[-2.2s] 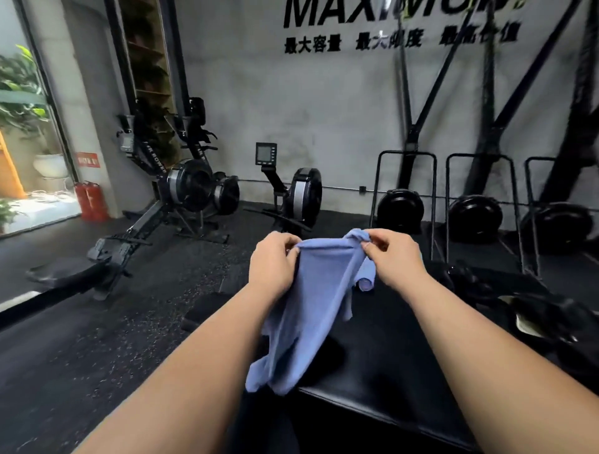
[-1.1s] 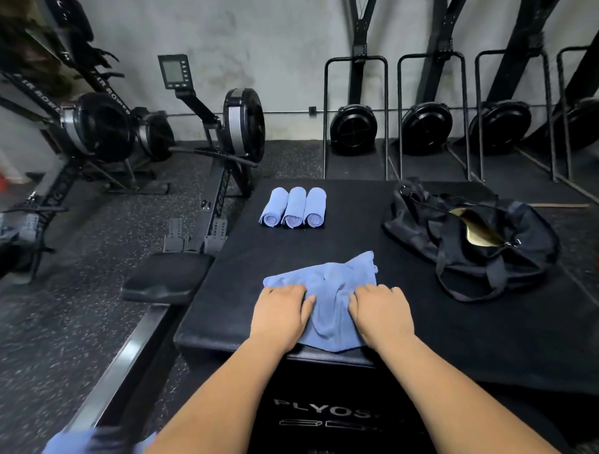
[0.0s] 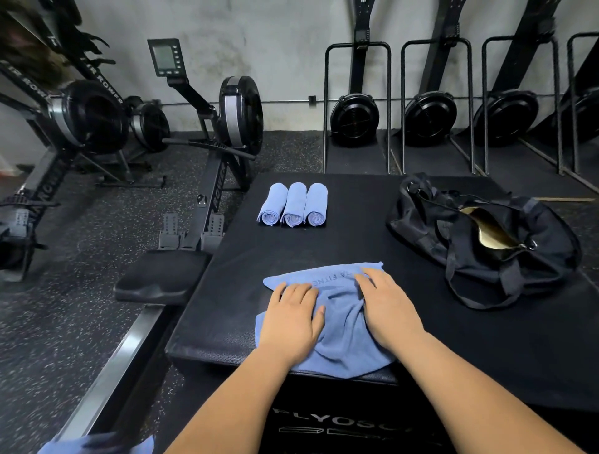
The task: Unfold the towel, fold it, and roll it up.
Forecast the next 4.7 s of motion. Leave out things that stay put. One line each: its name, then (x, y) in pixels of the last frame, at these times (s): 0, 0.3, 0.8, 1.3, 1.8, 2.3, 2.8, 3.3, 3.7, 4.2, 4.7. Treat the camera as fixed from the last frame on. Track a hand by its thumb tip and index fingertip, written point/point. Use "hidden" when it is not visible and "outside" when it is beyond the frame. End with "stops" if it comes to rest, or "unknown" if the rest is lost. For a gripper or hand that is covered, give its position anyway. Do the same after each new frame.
light blue towel: (335, 318) (336, 318) (337, 321) (343, 311) (342, 290) (338, 285) (340, 288) (343, 288) (337, 294) (343, 291) (344, 292)
left hand: (320, 305)/(314, 297) (319, 305)/(311, 293) (320, 303)/(306, 296) (329, 280)/(311, 260) (324, 270)/(307, 240) (312, 275)/(306, 255) (286, 316)/(294, 305) (303, 326)/(310, 318) (288, 296)/(290, 296) (310, 337)/(306, 328) (289, 324)/(300, 310)
right hand: (366, 297)/(361, 281) (365, 295)/(374, 291) (365, 301)/(373, 308) (361, 275)/(371, 258) (358, 262)/(371, 242) (359, 274)/(362, 262) (377, 327)/(368, 309) (357, 325)/(360, 316) (380, 302)/(389, 305) (369, 329)/(378, 327) (403, 323)/(397, 319)

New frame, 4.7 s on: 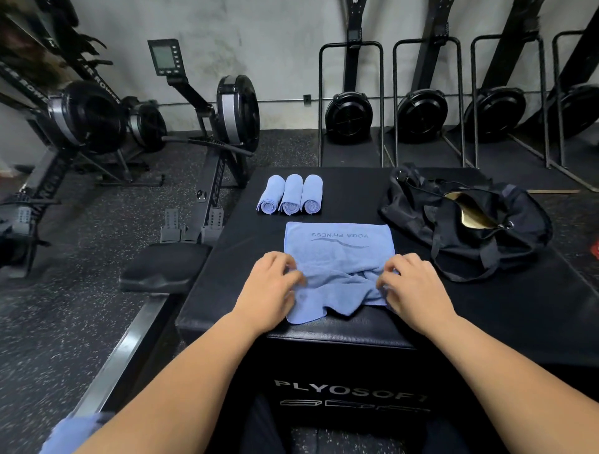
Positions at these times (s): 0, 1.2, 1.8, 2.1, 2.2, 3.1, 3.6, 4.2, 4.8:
light blue towel: (338, 268) (339, 266) (340, 261) (341, 271) (340, 280) stops
left hand: (288, 297)/(298, 285) (278, 300)/(281, 293) (296, 265)/(290, 266) (292, 278)/(280, 284) (291, 283)/(277, 292) (279, 236)/(279, 239) (283, 243)/(284, 240) stops
right hand: (392, 294)/(386, 290) (394, 293)/(400, 298) (387, 265)/(383, 267) (390, 282)/(404, 294) (393, 289)/(412, 300) (394, 238)/(392, 239) (388, 243)/(387, 242) (388, 238)/(391, 237) (389, 240)/(389, 238)

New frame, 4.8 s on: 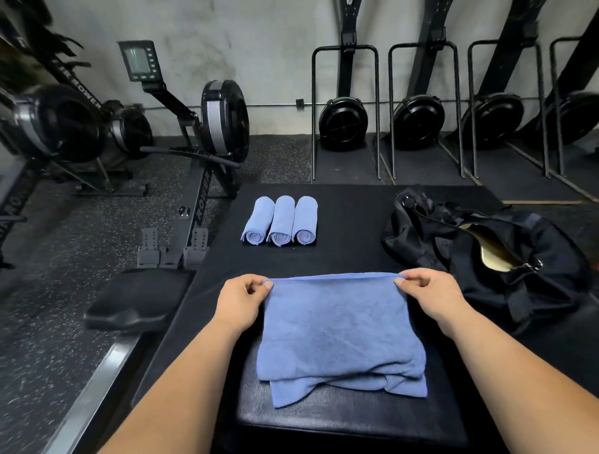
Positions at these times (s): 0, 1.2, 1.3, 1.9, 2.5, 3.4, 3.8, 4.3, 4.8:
light blue towel: (339, 332) (347, 288) (347, 292) (365, 279) (365, 406) (335, 348) (334, 339) (330, 339) (331, 344)
left hand: (269, 285)/(271, 288) (201, 179)/(199, 181) (198, 179)/(196, 180) (199, 176)/(192, 172) (242, 283)/(236, 293) (303, 305)/(286, 274) (311, 313)/(292, 281) (356, 370)/(348, 326) (363, 388)/(355, 341)
right hand: (398, 284)/(398, 281) (510, 167)/(512, 167) (517, 156)/(519, 158) (572, 172)/(567, 171) (473, 279)/(487, 285) (367, 306)/(382, 275) (356, 312)/(364, 284) (412, 343)/(406, 327) (427, 402)/(422, 408)

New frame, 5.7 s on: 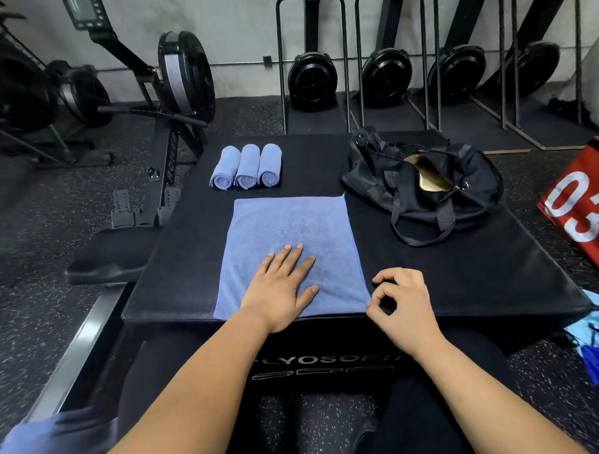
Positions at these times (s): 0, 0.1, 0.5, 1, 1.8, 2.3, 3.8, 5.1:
left hand: (315, 284)/(311, 253) (316, 284)/(311, 253) (300, 285)/(296, 257) (285, 328)/(283, 278) (219, 331)/(220, 312) (213, 316)/(217, 309) (220, 239)/(221, 241) (242, 246)/(236, 230)
right hand: (370, 307)/(378, 312) (374, 301)/(380, 307) (318, 313)/(331, 273) (326, 329)/(332, 283) (355, 315)/(353, 294) (371, 306)/(367, 296) (366, 230)/(367, 230) (353, 233)/(349, 224)

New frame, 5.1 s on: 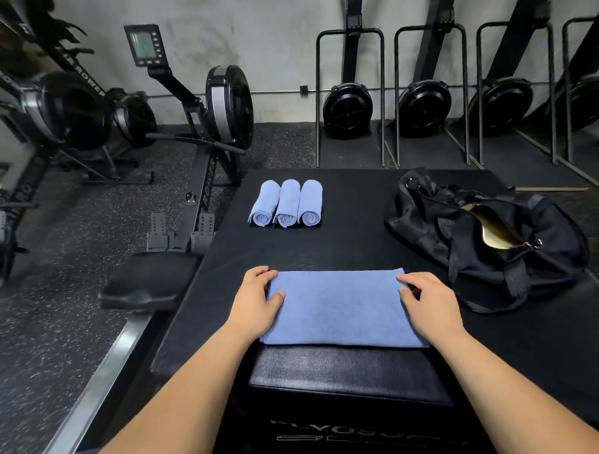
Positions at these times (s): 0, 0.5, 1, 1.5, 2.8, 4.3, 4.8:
light blue towel: (342, 308) (337, 309) (336, 311) (351, 305) (340, 311) (340, 332) (337, 329)
left hand: (281, 295)/(274, 275) (312, 308)/(297, 275) (292, 310)/(286, 284) (297, 313)/(291, 285) (308, 368)/(314, 328) (297, 379)/(299, 381) (294, 382)/(307, 380)
right hand: (405, 290)/(400, 279) (366, 304)/(368, 276) (344, 320)/(341, 290) (339, 306)/(341, 280) (361, 368)/(362, 319) (386, 379)/(397, 387) (399, 385)/(384, 376)

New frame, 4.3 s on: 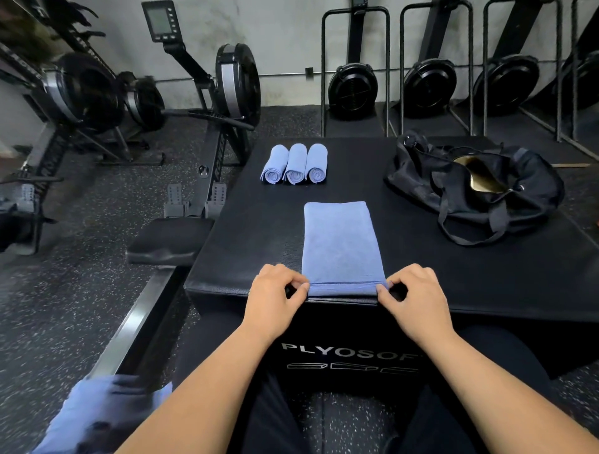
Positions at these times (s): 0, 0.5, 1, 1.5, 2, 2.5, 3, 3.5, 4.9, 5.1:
light blue towel: (342, 251) (340, 249) (340, 247) (341, 252) (340, 250) (344, 254) (343, 253) (343, 250) (348, 265) (348, 267)
left hand: (307, 287)/(308, 287) (304, 290)/(315, 288) (306, 280)/(310, 272) (305, 278)/(310, 272) (307, 291)/(316, 274) (307, 278)/(309, 274) (303, 276)/(314, 270) (307, 278)/(307, 262) (310, 271)/(310, 263) (309, 269)/(310, 268)
right hand: (380, 289)/(388, 292) (391, 292)/(378, 285) (380, 279)/(374, 277) (380, 279)/(380, 276) (380, 291)/(373, 275) (379, 280)/(380, 272) (386, 277)/(380, 272) (380, 277)/(378, 264) (382, 274)/(385, 264) (382, 274)/(385, 269)

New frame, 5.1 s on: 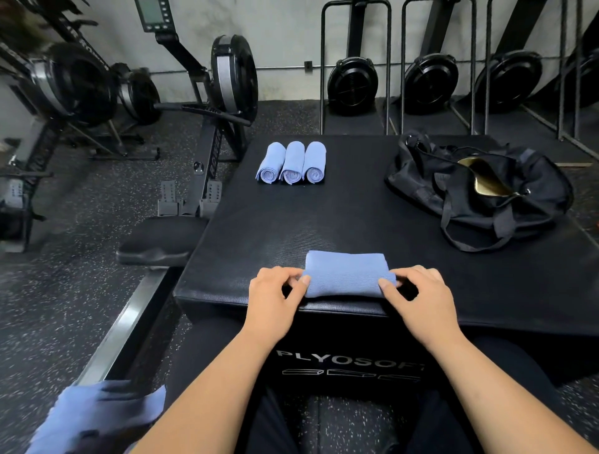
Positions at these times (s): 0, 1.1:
left hand: (305, 277)/(306, 276) (311, 266)/(310, 267)

